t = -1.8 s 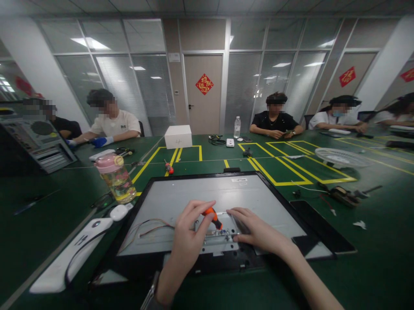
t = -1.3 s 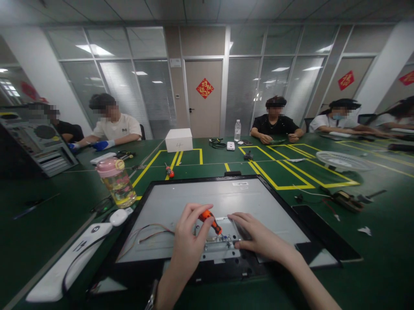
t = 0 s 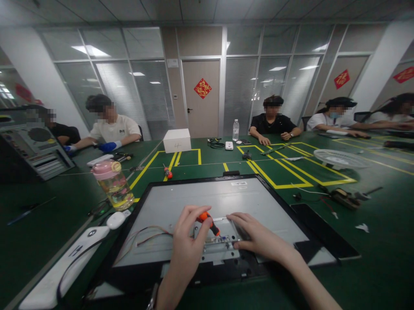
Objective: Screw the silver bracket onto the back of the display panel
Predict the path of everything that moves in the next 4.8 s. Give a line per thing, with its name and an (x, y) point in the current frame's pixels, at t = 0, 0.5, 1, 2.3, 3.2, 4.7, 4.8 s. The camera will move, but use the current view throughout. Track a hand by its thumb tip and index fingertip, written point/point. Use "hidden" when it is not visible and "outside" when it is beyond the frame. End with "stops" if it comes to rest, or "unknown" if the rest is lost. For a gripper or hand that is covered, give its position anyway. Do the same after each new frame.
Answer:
orange and black screwdriver: (214, 227) (214, 227) (214, 228) (196, 221) (197, 221) (201, 224) (202, 225)
left hand: (206, 218)/(211, 210) (207, 219)/(212, 209) (208, 218)/(212, 211) (188, 207)/(172, 204) (190, 209)/(179, 201) (195, 212)/(187, 203) (196, 212)/(188, 203)
right hand: (238, 245)/(227, 217) (238, 246)/(227, 217) (238, 246)/(227, 217) (236, 241)/(233, 245) (233, 239)/(230, 245) (227, 248)/(230, 254) (227, 249)/(230, 255)

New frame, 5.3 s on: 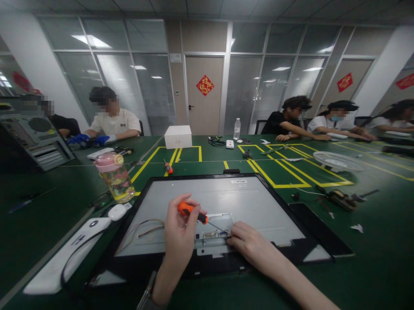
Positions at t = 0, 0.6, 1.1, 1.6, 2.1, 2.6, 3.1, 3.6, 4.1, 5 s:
orange and black screwdriver: (202, 218) (205, 221) (211, 225) (215, 225) (215, 225) (218, 224) (225, 218) (219, 217) (220, 220) (225, 223)
left hand: (198, 205)/(190, 197) (200, 210)/(196, 200) (209, 213)/(208, 207) (215, 217)/(215, 213) (215, 217)/(215, 213) (217, 217)/(221, 206) (225, 205)/(231, 196) (213, 202)/(223, 193) (218, 204)/(224, 199) (225, 209)/(230, 196)
right hand: (230, 244)/(229, 247) (228, 240)/(232, 246) (230, 240)/(231, 245) (230, 240)/(232, 246) (230, 239)/(232, 247) (232, 230)/(232, 238) (238, 239)/(225, 209) (236, 244)/(224, 214) stops

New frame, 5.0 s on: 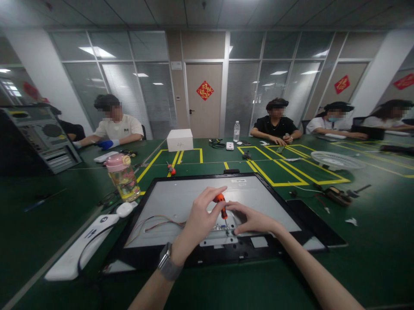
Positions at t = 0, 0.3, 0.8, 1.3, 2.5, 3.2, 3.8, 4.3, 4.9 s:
left hand: (224, 201)/(229, 189) (218, 199)/(225, 190) (217, 200)/(221, 192) (210, 201)/(218, 197) (214, 202)/(214, 197) (212, 200)/(216, 190) (211, 199)/(217, 192) (217, 202)/(220, 197) (215, 199)/(220, 191)

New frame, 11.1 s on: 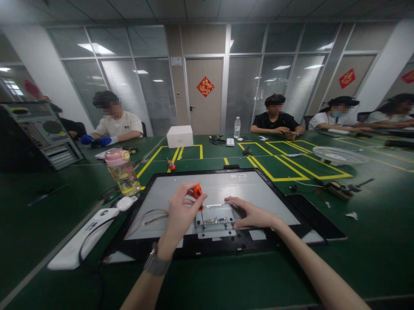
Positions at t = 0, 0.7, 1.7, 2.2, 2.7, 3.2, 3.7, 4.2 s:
left hand: (204, 195)/(200, 185) (198, 191)/(203, 191) (201, 192)/(204, 190) (197, 189)/(204, 186) (199, 191)/(204, 185) (198, 190)/(200, 181) (197, 190)/(201, 185) (193, 189)/(198, 185)

